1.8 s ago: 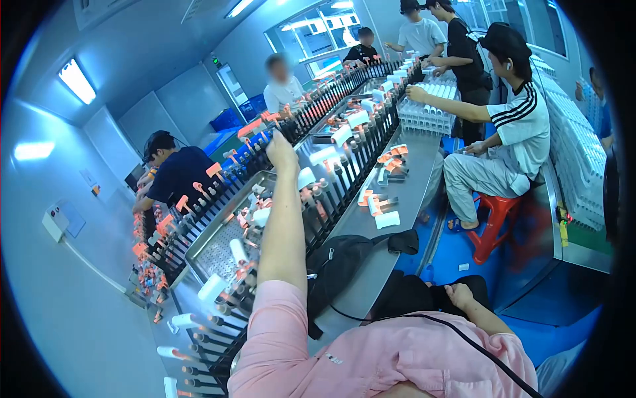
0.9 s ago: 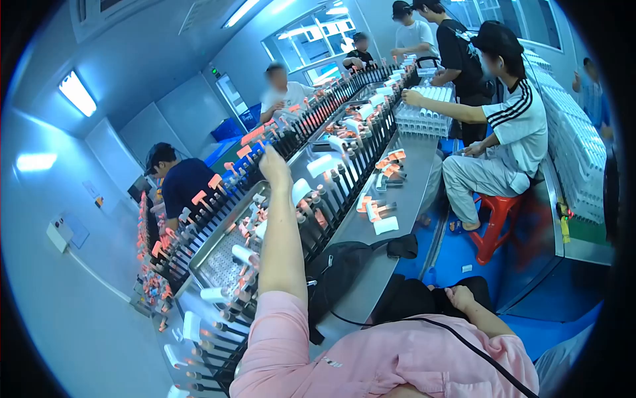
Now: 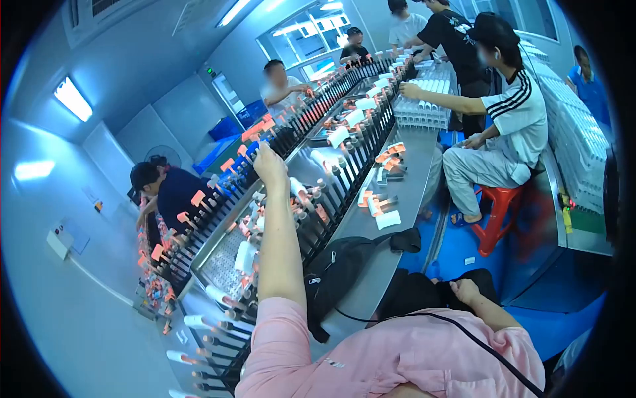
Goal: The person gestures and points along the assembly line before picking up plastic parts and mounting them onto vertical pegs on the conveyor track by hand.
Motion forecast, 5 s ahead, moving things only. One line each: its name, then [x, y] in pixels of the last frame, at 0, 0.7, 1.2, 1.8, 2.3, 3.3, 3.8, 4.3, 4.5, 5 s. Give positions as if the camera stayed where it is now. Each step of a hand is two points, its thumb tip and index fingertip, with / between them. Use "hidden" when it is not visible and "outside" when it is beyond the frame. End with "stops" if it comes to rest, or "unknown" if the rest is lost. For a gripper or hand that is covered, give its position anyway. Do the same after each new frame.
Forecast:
left hand: [262, 144]/[273, 159] [255, 156]/[269, 166] [259, 169]/[271, 183] [245, 169]/[256, 180] [248, 163]/[259, 177] [252, 149]/[267, 162] [254, 151]/[267, 163] [264, 152]/[277, 161] [264, 149]/[277, 161] [262, 140]/[275, 152]

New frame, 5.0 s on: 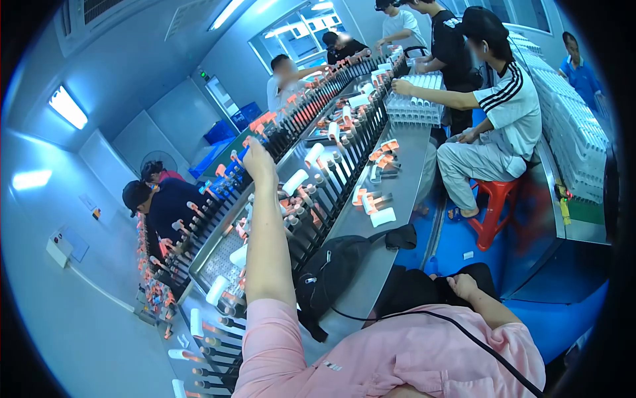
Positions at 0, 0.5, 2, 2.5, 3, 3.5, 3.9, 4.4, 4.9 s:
left hand: [253, 142]/[266, 154] [251, 137]/[265, 146] [269, 138]/[282, 150] [265, 134]/[274, 145] [269, 129]/[282, 138] [265, 124]/[277, 131] [274, 129]/[287, 138] [275, 125]/[288, 133] [280, 130]/[291, 141]

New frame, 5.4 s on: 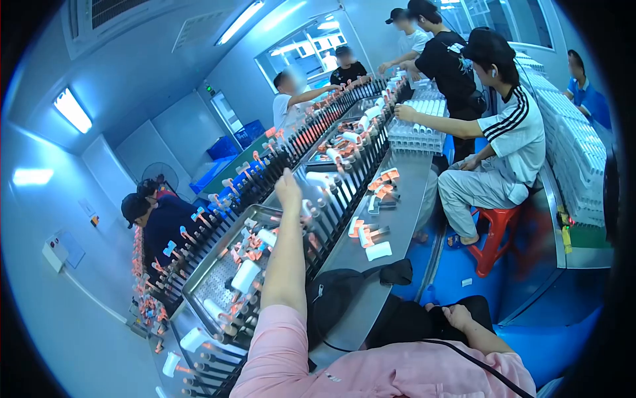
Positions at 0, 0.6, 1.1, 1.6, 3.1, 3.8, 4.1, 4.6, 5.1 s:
left hand: [282, 166]/[291, 176] [269, 166]/[280, 173] [270, 159]/[281, 165] [276, 146]/[287, 157] [286, 153]/[294, 161] [281, 164]/[288, 173] stops
right hand: [444, 308]/[449, 316] [445, 309]/[449, 317] [444, 309]/[449, 317] [444, 309]/[448, 316] [444, 308]/[449, 317] [445, 308]/[450, 316] [444, 308]/[448, 316] [444, 307]/[449, 316] [449, 252]/[421, 275]

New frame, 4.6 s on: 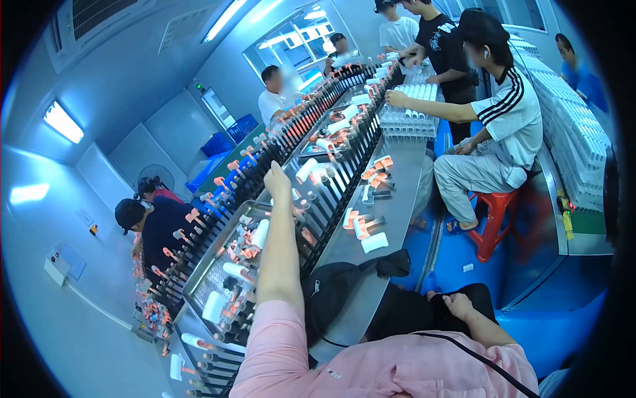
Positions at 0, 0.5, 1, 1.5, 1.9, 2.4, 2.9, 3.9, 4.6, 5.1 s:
left hand: [268, 158]/[280, 169] [269, 159]/[279, 167] [257, 157]/[268, 165] [254, 177]/[264, 190] [239, 191]/[251, 203] [225, 185]/[238, 195] [230, 175]/[242, 186] [224, 208]/[231, 221] [230, 186]/[245, 196] [239, 192]/[250, 197]
right hand: [445, 297]/[450, 306] [445, 246]/[416, 270] outside/[302, 377] outside/[330, 384] [405, 332]/[403, 330] [448, 304]/[446, 307] [446, 305]/[446, 309] [452, 304]/[451, 307] stops

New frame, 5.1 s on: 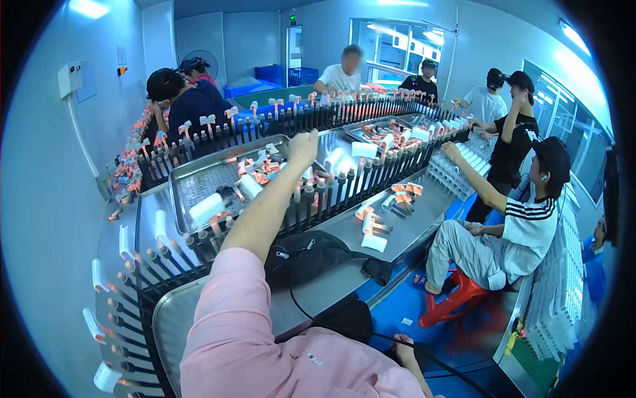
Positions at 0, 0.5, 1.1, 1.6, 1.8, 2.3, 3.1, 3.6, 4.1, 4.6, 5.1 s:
left hand: [314, 122]/[315, 133] [316, 120]/[317, 133] [323, 102]/[327, 117] [328, 111]/[327, 121] [314, 111]/[320, 122] [335, 102]/[337, 117] [332, 111]/[335, 125] [329, 108]/[331, 125] [332, 124]/[330, 136] [328, 117]/[327, 133] [320, 111]/[318, 125]

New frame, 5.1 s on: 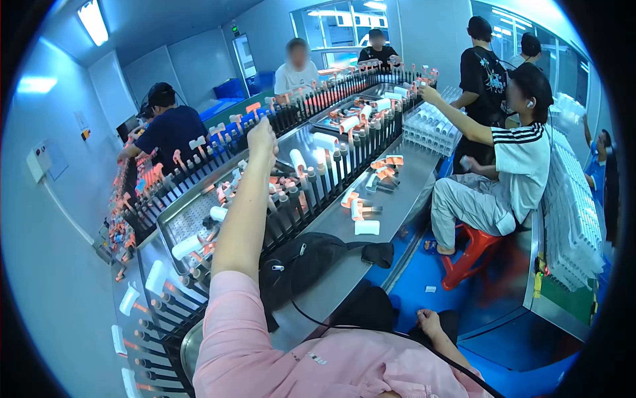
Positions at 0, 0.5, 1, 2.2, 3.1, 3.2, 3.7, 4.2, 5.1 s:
left hand: [266, 118]/[268, 133] [275, 112]/[282, 127] [289, 117]/[282, 122] [308, 158]/[290, 149] [298, 154]/[279, 139] [300, 141]/[280, 122] [295, 139]/[278, 122] [275, 171]/[257, 157] [245, 176]/[223, 158]
right hand: [419, 313]/[417, 315] [418, 312]/[417, 314] [418, 313]/[416, 314] [419, 314]/[418, 316] [418, 313]/[418, 316] [417, 313]/[417, 316] [416, 314]/[417, 316] [398, 259]/[398, 255] [358, 236]/[364, 226]

